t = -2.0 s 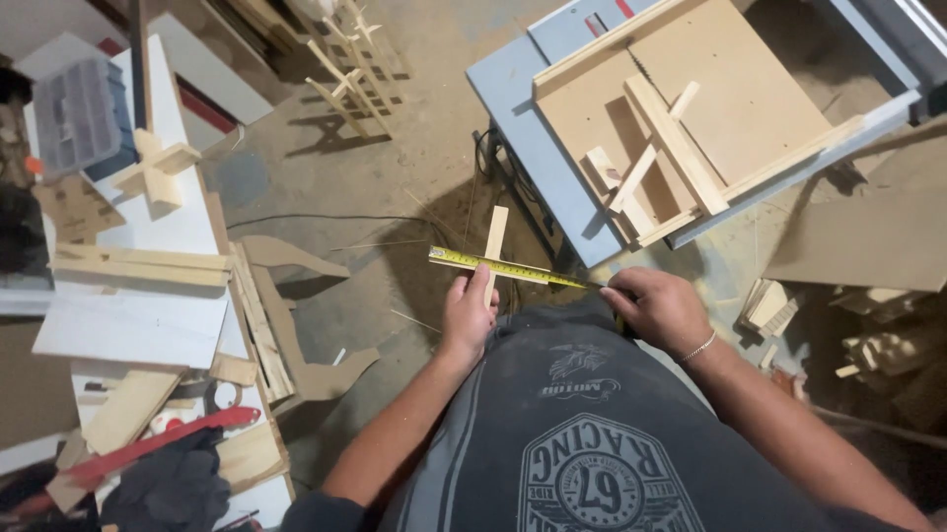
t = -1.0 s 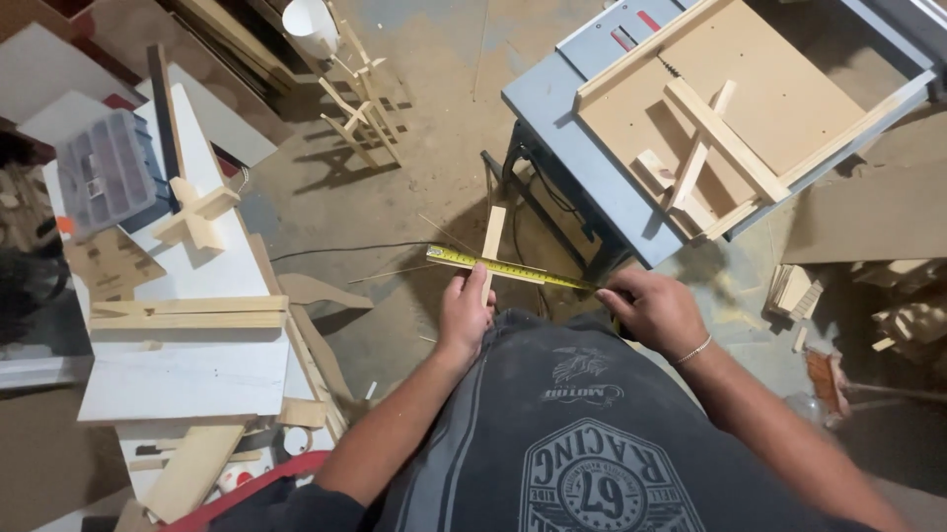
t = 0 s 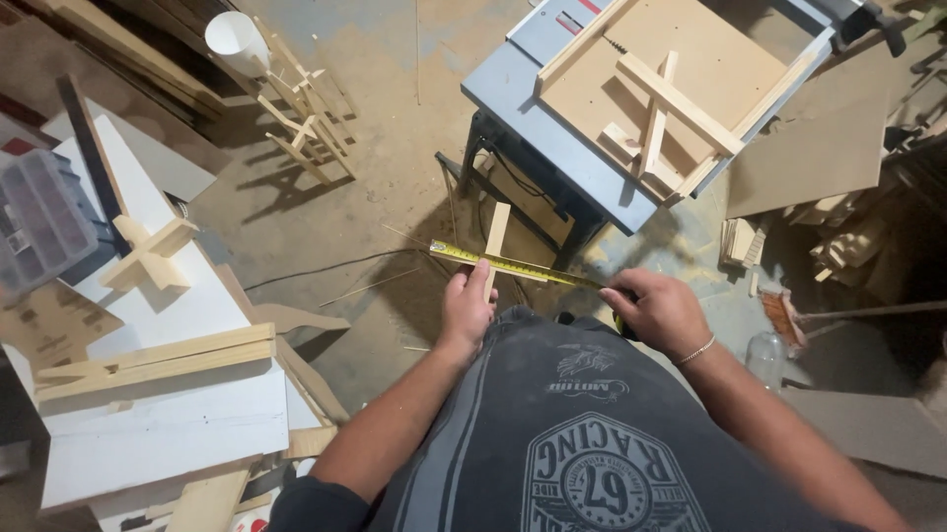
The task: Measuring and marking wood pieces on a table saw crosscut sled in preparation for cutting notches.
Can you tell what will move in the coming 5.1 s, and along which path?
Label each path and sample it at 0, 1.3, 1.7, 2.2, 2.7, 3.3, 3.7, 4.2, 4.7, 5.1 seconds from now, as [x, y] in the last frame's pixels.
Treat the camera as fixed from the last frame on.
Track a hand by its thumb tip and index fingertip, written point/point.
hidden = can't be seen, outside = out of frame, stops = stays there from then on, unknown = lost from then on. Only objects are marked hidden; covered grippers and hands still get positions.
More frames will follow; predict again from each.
small wooden cross: [491, 262] [472, 282] [472, 283] [472, 281] [427, 316] [206, 434] stops
yellow and black tape measure: [624, 310] [609, 321] [609, 320] [611, 318] [627, 335] [583, 345] [613, 338] [645, 278] [663, 224] hidden
plain pine strip: [679, 105] [679, 105] [679, 105] [679, 105] [679, 105] [679, 105] [679, 105] [679, 105] [679, 100] [738, 59]
left hand: [483, 262]/[485, 269] [463, 286]/[469, 295] [462, 287]/[468, 294] [464, 286]/[470, 295] [439, 337]/[420, 335] [218, 445]/[210, 456] [321, 364]/[297, 370] [641, 256]/[654, 257] [683, 183]/[648, 192] [680, 156]/[655, 172]
right hand: [603, 296]/[607, 292] [587, 304]/[590, 302] [588, 302]/[594, 300] [589, 303]/[598, 300] [609, 296]/[610, 307] [577, 352]/[571, 334] [604, 347]/[598, 324] [704, 253]/[676, 232] [698, 144]/[706, 105] [760, 90]/[768, 71]

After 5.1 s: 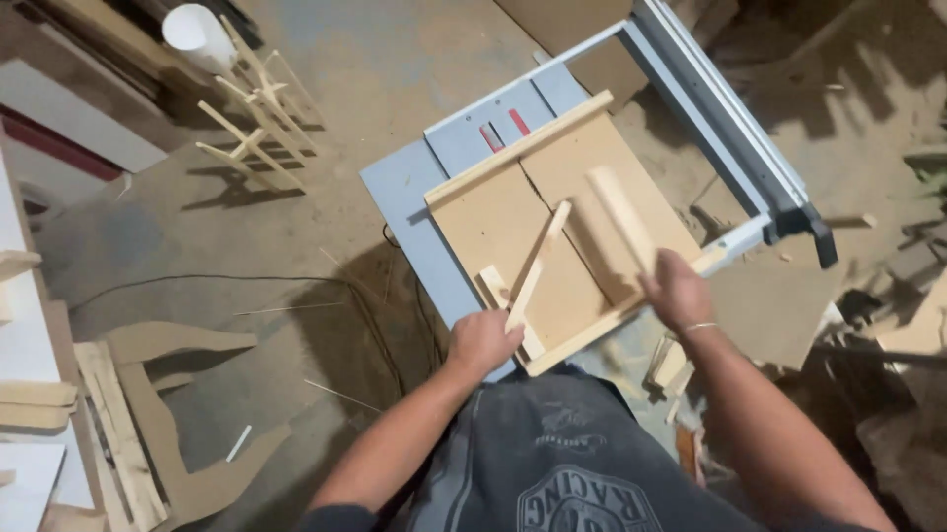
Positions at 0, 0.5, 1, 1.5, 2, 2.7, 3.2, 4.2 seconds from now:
yellow and black tape measure: hidden hidden hidden [626, 300] [630, 296] [700, 215] [679, 226] [677, 223]
plain pine strip: [630, 231] [621, 185] [611, 179] [632, 174] stops
pine strip with a brown knot: [537, 267] [463, 262] [459, 294] [469, 274] stops
left hand: [524, 329]/[503, 333] [489, 326]/[479, 350] [493, 340]/[483, 357] [598, 265]/[604, 274] [626, 305]/[611, 303] [520, 274]/[517, 277] [516, 284]/[510, 284] [512, 284]/[511, 284]
right hand: [636, 276]/[655, 255] [670, 192]/[674, 196] [639, 199]/[644, 175] [613, 298]/[570, 284] [612, 282]/[593, 270] [672, 210]/[677, 212] [656, 211]/[662, 213] [656, 209]/[650, 206]

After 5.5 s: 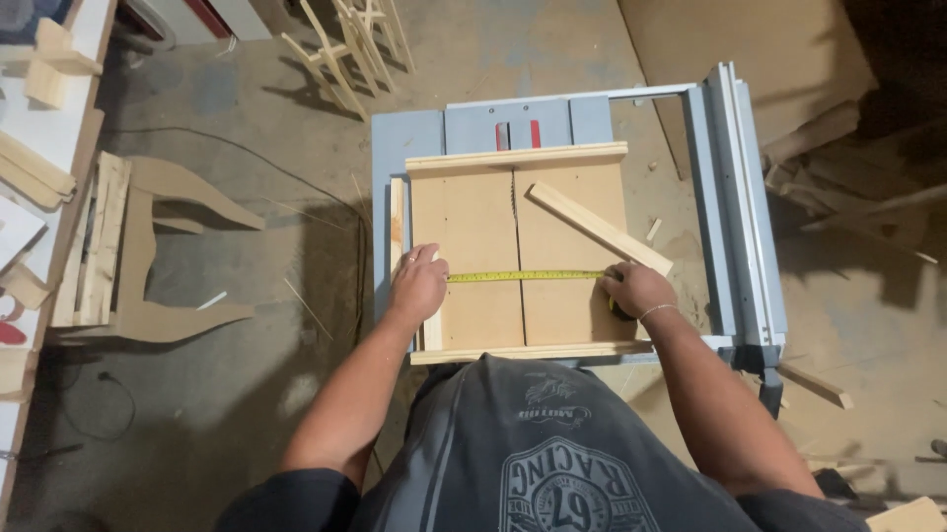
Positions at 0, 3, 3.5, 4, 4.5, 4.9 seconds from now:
yellow and black tape measure: [618, 301] [292, 370] [218, 377] [145, 384] [72, 390] [291, 356]
red pencil: hidden hidden hidden outside [13, 377] [184, 357]
left hand: [443, 276]/[443, 276] [271, 346]/[269, 345] [1, 393]/outside outside/[9, 398] [50, 383]/[48, 384] [304, 358]/[300, 352]

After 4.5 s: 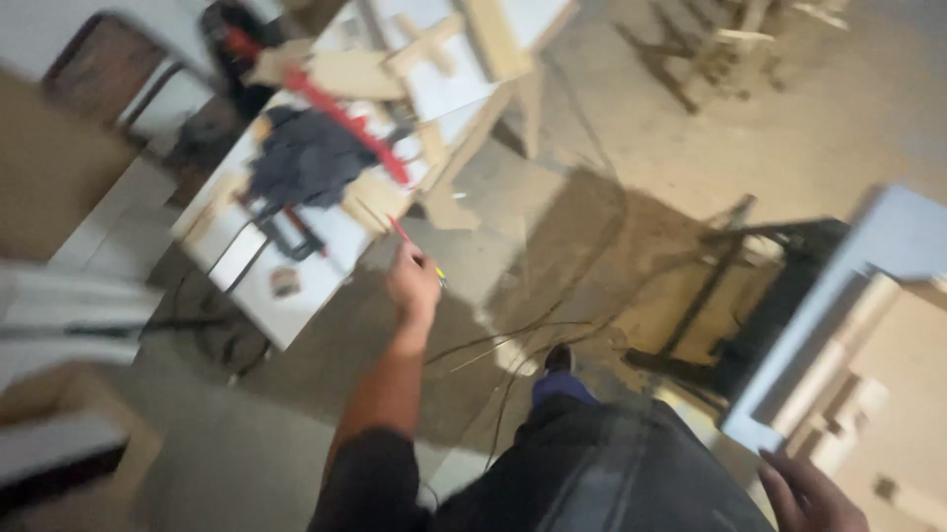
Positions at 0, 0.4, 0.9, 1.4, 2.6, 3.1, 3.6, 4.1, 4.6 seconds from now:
yellow and black tape measure: [435, 276] [753, 449] outside outside [876, 506] [880, 504] [872, 501] [886, 509] [886, 507]
red pencil: [404, 236] [605, 350] outside outside outside outside outside outside outside
left hand: [424, 259]/[422, 259] [772, 465]/[765, 453] outside outside [909, 486]/[893, 491] [907, 487]/[896, 495] [903, 484]/[886, 489] [921, 494]/[904, 497] [915, 490]/[893, 492]
right hand: [760, 467]/[761, 453] [830, 468]/[836, 421] outside outside outside outside outside outside outside

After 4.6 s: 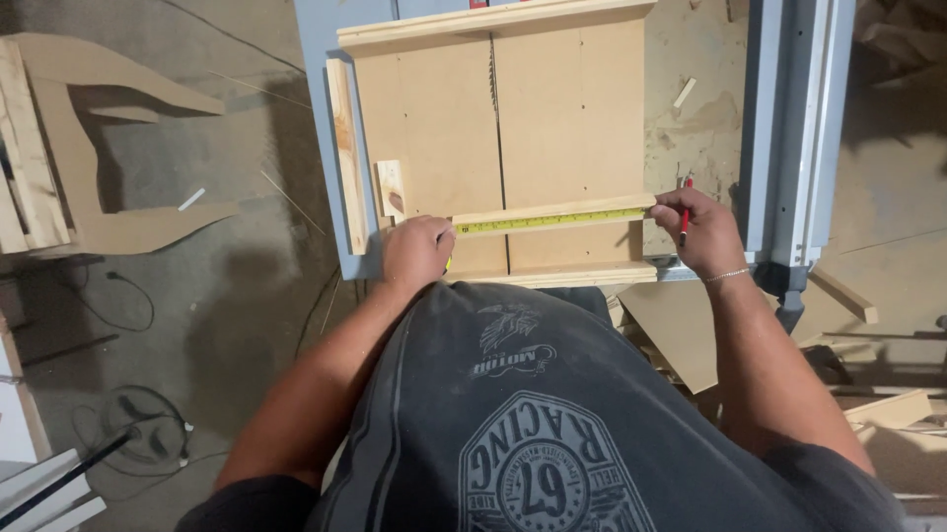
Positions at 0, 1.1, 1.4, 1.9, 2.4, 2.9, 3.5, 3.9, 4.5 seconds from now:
yellow and black tape measure: [441, 265] [443, 260] [445, 261] [447, 261] [448, 260] [447, 261] [446, 259] [442, 268] [329, 305]
red pencil: [685, 211] [596, 209] [583, 190] [584, 188] [585, 188] [584, 187] [591, 181] [616, 203] [500, 230]
left hand: [450, 236]/[446, 247] [455, 231]/[454, 241] [455, 231]/[455, 241] [456, 230]/[455, 243] [456, 231]/[456, 244] [456, 231]/[455, 243] [456, 229]/[455, 242] [460, 241]/[456, 240] [343, 257]/[329, 274]
right hand: [649, 208]/[652, 204] [569, 214]/[562, 207] [555, 203]/[552, 209] [555, 200]/[553, 207] [554, 201]/[553, 209] [554, 202]/[553, 208] [561, 190]/[557, 197] [589, 183]/[585, 173] [469, 235]/[467, 228]

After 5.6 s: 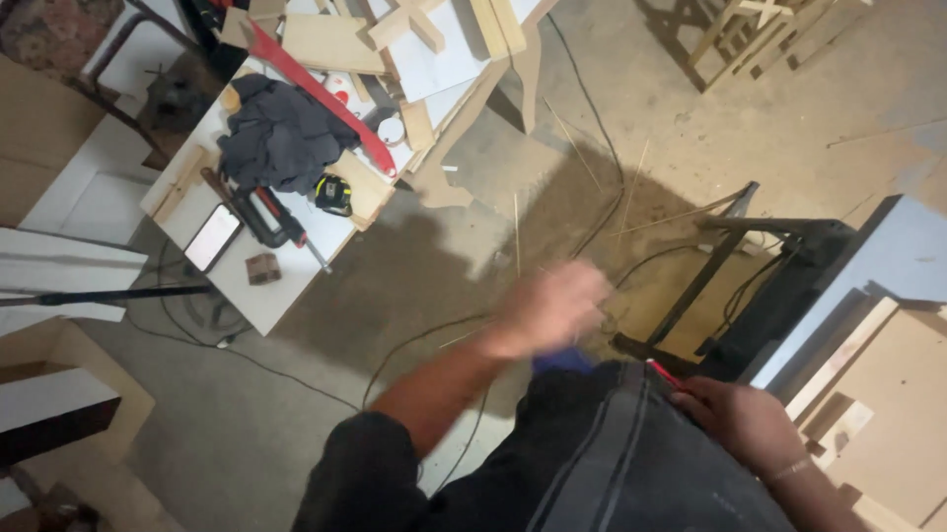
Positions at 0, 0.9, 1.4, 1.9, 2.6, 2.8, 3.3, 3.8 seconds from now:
pine strip with a brown knot: [839, 364] [839, 364] [839, 364] [839, 364] [830, 355] [837, 354] outside outside
left hand: [581, 302]/[582, 296] [377, 192]/[370, 191] unknown
right hand: [679, 399]/[680, 392] [717, 435]/[712, 414] [787, 460]/[823, 475] [818, 488]/[829, 488] outside outside outside outside

